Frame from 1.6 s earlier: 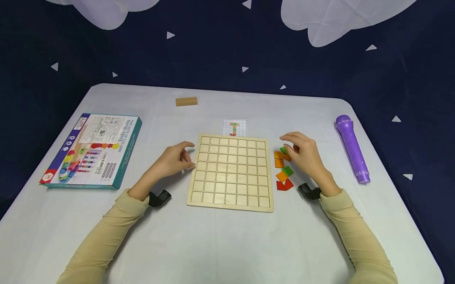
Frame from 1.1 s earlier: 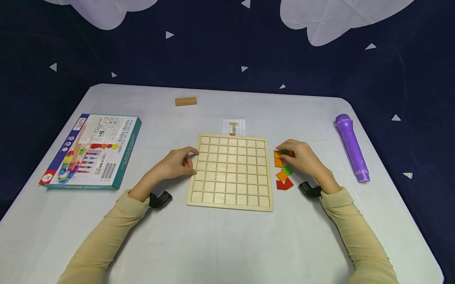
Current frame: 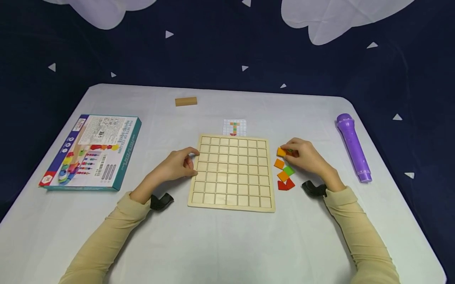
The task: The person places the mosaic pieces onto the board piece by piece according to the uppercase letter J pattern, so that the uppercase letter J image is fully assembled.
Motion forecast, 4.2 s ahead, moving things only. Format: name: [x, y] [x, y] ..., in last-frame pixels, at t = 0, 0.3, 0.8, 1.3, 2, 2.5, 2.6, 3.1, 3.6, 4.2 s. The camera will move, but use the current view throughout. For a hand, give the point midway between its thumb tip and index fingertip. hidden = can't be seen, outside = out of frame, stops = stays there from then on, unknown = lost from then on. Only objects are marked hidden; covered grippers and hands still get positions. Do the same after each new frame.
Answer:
orange square tile: [282, 152] [277, 151] [260, 146] [242, 146] [229, 150] stops
right hand: [284, 153] [280, 151] [261, 147] [244, 145] [230, 151] [228, 150] [227, 151] [226, 151] [232, 148] [257, 142]

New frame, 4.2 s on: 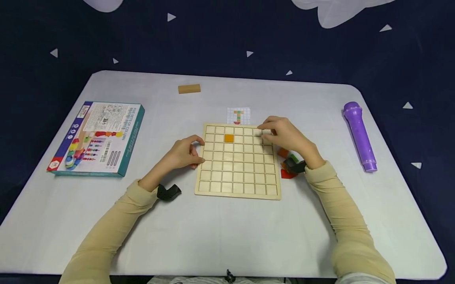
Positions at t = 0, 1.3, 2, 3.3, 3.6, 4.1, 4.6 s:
green square tile: hidden [297, 134] [295, 134] [273, 130] [265, 131] [252, 134] [244, 137]
right hand: [261, 131] [300, 129] [297, 134] [276, 131] [267, 132] [254, 135] [245, 138]

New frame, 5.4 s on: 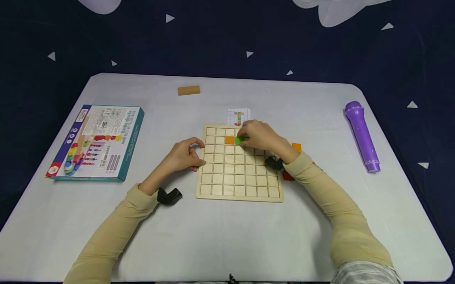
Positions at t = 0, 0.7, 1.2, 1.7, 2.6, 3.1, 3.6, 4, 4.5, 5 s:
orange square tile: [296, 147] [296, 147] [296, 147] [296, 147] [296, 147] [293, 144] [280, 140] [272, 139] [262, 139] [255, 141]
right hand: [240, 142] [258, 135] [278, 136] [295, 142] [299, 148] [294, 145] [282, 141] [272, 139] [263, 140] [255, 141]

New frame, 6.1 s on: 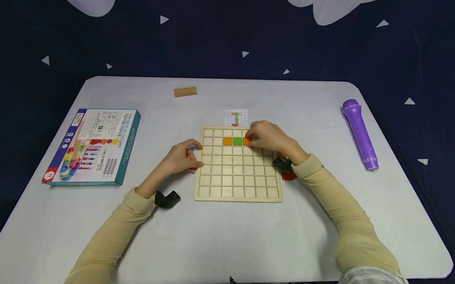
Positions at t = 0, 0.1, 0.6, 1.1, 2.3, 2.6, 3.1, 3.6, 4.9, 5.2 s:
orange square tile: [282, 155] [282, 155] [282, 155] [282, 155] [281, 154] [282, 152] [276, 148] [264, 148] [239, 149] [238, 150]
right hand: [247, 142] [247, 142] [257, 141] [276, 144] [286, 155] [286, 153] [280, 149] [268, 149] [242, 151] [241, 151]

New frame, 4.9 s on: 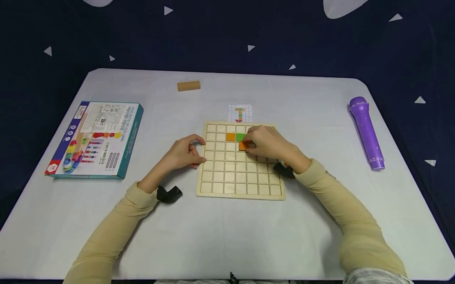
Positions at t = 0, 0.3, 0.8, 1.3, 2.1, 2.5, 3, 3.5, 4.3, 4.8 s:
green square tile: [296, 159] [296, 159] [296, 159] [296, 159] [296, 159] [296, 159] [297, 157] [296, 154] [278, 149] [266, 149]
right hand: [246, 148] [244, 148] [241, 148] [252, 146] [282, 147] [293, 153] [299, 158] [299, 155] [280, 148] [268, 149]

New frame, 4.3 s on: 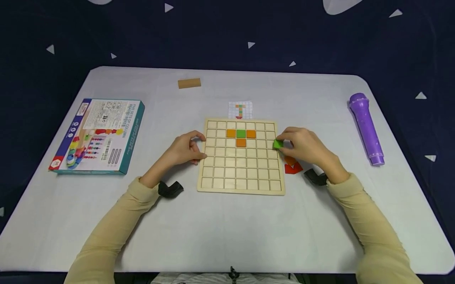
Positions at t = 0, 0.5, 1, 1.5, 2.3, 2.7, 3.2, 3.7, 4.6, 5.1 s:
green square tile: [277, 145] [266, 145] [254, 148] [247, 151] [240, 152] stops
right hand: [280, 145] [268, 146] [254, 149] [249, 153] [242, 154] [244, 153] [262, 151] [281, 155] [292, 159] [292, 161]

